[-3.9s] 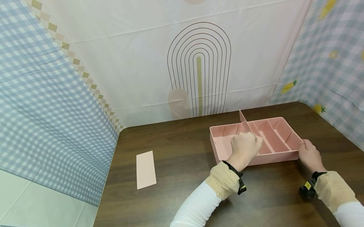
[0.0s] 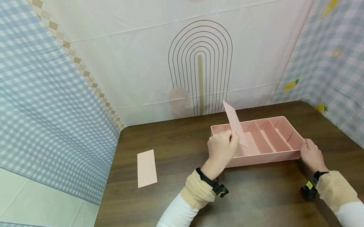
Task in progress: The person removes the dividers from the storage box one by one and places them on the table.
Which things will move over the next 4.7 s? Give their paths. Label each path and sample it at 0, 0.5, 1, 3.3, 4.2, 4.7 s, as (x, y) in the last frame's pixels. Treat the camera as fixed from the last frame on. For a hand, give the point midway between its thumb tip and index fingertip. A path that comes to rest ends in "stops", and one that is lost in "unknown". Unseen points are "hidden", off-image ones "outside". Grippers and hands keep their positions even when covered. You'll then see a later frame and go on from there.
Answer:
pink rectangular plastic divider: (235, 124) (229, 122) (223, 120) (191, 131) (187, 137) (184, 141)
left hand: (232, 138) (225, 137) (219, 137) (188, 144) (184, 149) (181, 151)

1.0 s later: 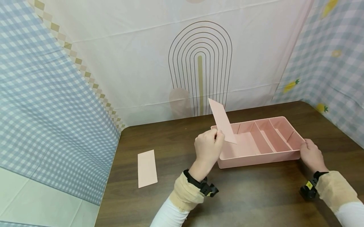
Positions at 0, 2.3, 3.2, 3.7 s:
pink rectangular plastic divider: (222, 120) (191, 131) (187, 137) (184, 141)
left hand: (219, 137) (188, 144) (184, 149) (181, 151)

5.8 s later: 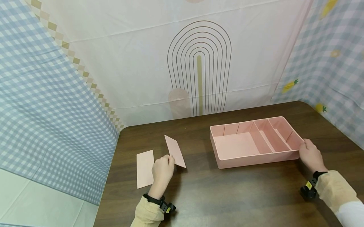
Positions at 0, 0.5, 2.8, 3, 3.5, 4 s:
pink rectangular plastic divider: (175, 151) (174, 154) (169, 160) stops
left hand: (171, 160) (170, 163) (164, 174) (164, 174) stops

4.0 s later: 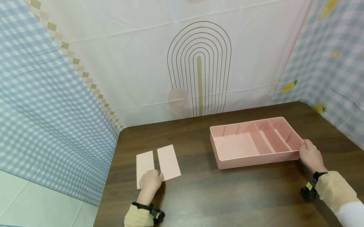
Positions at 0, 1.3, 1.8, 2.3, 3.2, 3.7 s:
left hand: (162, 177) (162, 176) (164, 176) (167, 174) (175, 170) (182, 168)

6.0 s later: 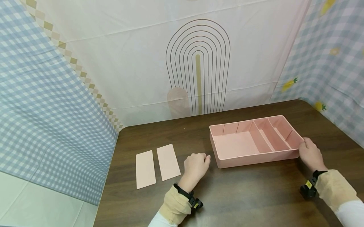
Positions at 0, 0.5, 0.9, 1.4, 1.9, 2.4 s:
left hand: (208, 160) (214, 159) (218, 158) (223, 157) (226, 157) (231, 156)

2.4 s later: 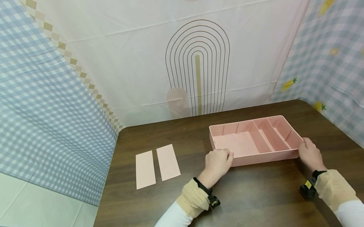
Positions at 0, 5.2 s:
left hand: (230, 156) (265, 152)

